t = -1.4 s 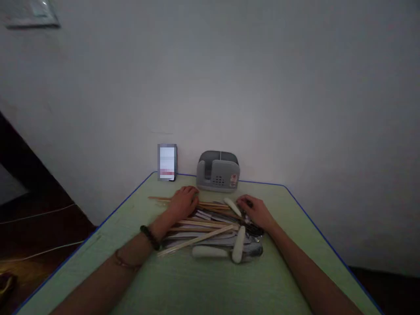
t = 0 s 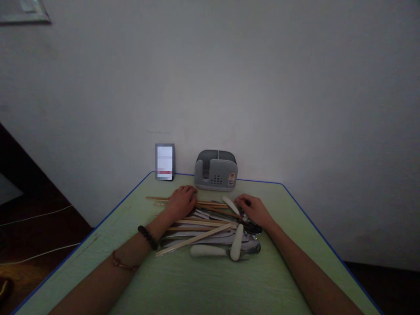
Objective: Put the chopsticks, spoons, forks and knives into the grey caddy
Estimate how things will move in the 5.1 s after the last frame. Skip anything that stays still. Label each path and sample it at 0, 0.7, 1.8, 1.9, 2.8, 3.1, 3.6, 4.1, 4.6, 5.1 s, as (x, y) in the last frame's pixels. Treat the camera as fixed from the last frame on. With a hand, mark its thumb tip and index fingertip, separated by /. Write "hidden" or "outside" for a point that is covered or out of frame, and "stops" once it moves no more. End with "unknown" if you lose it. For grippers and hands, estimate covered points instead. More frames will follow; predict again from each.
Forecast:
white-handled spoon: (239, 233) (239, 233) (239, 252) (243, 253) hidden hidden (258, 235) (252, 239) (251, 222) (245, 226)
small white-handled fork: (235, 209) (235, 209) (228, 208) (232, 210) (252, 206) (248, 205) (250, 206) (239, 210) (242, 203) (232, 204)
pair of pale chopsticks: (194, 239) (194, 239) (198, 244) (202, 244) (206, 246) (206, 274) stops
small metal spoon: hidden hidden hidden hidden hidden hidden (266, 209) (264, 210) (264, 207) (254, 208)
long steel table knife: hidden hidden hidden hidden (189, 248) (190, 250) (193, 253) stops
left hand: (195, 195)/(196, 192) (194, 196)/(197, 192) (216, 227)/(213, 204) (215, 227)/(209, 208) (200, 214)/(199, 197) (208, 235)/(212, 211) (209, 234)/(216, 220) (210, 231)/(215, 216) (206, 221)/(208, 214) (208, 228)/(213, 211)
right hand: (238, 200)/(236, 205) (237, 200)/(236, 205) (220, 240)/(226, 203) (226, 239)/(231, 205) (239, 234)/(244, 206) (240, 233)/(244, 208) (246, 218)/(248, 214) (239, 235)/(235, 214) (248, 215)/(251, 204) (241, 224)/(238, 209)

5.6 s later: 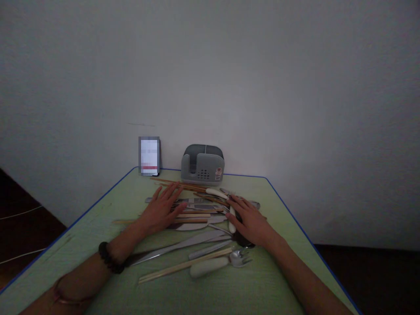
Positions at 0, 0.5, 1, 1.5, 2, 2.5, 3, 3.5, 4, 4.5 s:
small white-handled fork: (223, 195) (224, 196) (222, 196) (222, 196) (232, 196) (226, 195) stops
small metal spoon: (241, 199) (241, 199) (241, 199) (241, 198) (254, 202) stops
steel table knife: (188, 227) (188, 227) (188, 227) (188, 227) (183, 229) (182, 230) (181, 231) (181, 231) hidden hidden
left hand: (185, 205)/(184, 187) (180, 201)/(177, 185) (178, 196)/(178, 182) (178, 196)/(173, 192) (187, 215)/(192, 197) (196, 229)/(209, 219) (182, 203)/(185, 190) (179, 202)/(177, 191) (194, 230)/(205, 217) (194, 225)/(203, 218)
right hand: (228, 214)/(226, 200) (228, 214)/(227, 201) (227, 214)/(226, 201) (226, 214)/(225, 202) (229, 218)/(232, 201) (221, 230)/(222, 202) (226, 224)/(220, 210) (223, 225)/(223, 205) (224, 223)/(226, 220) (225, 217)/(222, 219)

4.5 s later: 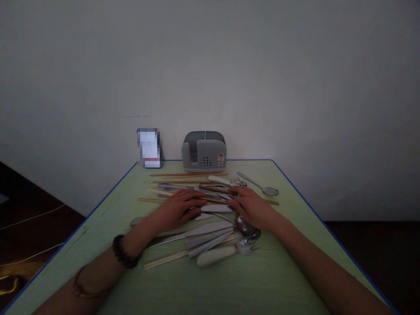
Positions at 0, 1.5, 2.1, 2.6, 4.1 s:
large round metal spoon: (228, 220) (228, 220) (228, 220) (228, 220) (223, 209)
steel table knife: hidden (194, 226) (187, 221) (187, 221) hidden
left hand: (200, 211)/(208, 204) (201, 210)/(204, 196) (179, 187)/(176, 180) (181, 189)/(179, 180) (214, 246)/(227, 224)
right hand: (229, 202)/(227, 204) (228, 213)/(231, 205) (228, 204)/(229, 187) (237, 195)/(240, 181) (234, 225)/(227, 192)

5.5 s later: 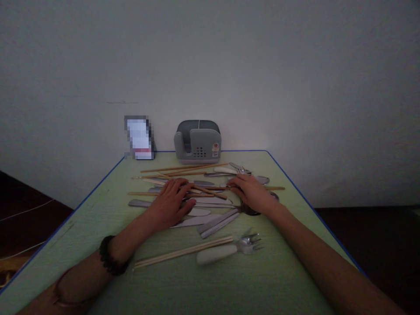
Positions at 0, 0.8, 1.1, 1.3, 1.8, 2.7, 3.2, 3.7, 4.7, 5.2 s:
white-handled spoon: hidden (262, 187) (262, 187) (262, 187) (253, 187) (244, 188) stops
brown wooden chopstick: (253, 188) (215, 195) (209, 203) (224, 192) (258, 180) (257, 175) (258, 176) (243, 176) (250, 170) (243, 171)
left hand: (194, 200)/(196, 185) (172, 178)/(169, 172) (171, 178)/(166, 173) (173, 178)/(171, 171) (180, 188)/(181, 172) (173, 180)/(170, 167) (173, 180)/(167, 171) (173, 181)/(170, 171) (182, 185)/(185, 174) (179, 179)/(182, 177)
right hand: (231, 188)/(227, 186) (218, 196)/(208, 193) (216, 203)/(200, 201) (218, 196)/(204, 193) (243, 181)/(236, 175) (243, 172)/(241, 169) (244, 172)/(242, 172) (238, 172)/(230, 163) (237, 167)/(228, 170) (225, 174)/(217, 176)

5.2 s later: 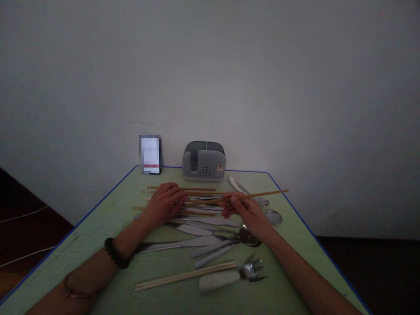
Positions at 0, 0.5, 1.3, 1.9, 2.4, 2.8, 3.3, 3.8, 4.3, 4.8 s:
brown wooden chopstick: (248, 196) (266, 131) (208, 138) stops
right hand: (231, 198)/(222, 198) (255, 125)/(243, 134) (206, 140)/(210, 143) (216, 190)/(212, 184) (213, 202)/(210, 196) stops

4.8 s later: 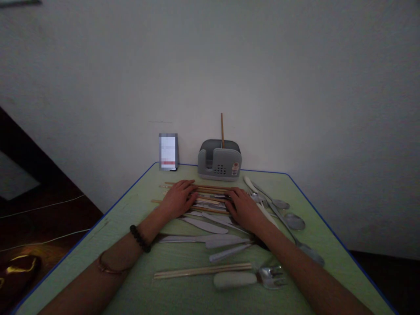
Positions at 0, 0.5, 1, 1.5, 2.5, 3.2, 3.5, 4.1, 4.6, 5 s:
brown wooden chopstick: (199, 186) (199, 186) (199, 186) (201, 187) (210, 184) (224, 185) (239, 189) (251, 116) (233, 112) (225, 131)
right hand: (227, 201)/(224, 195) (227, 201)/(224, 195) (231, 195)/(229, 192) (236, 196)/(231, 191) (237, 196)/(230, 188) (240, 185)/(238, 185) (231, 191)/(228, 189) (252, 124)/(249, 125) (228, 122)/(227, 125) (222, 139)/(222, 139)

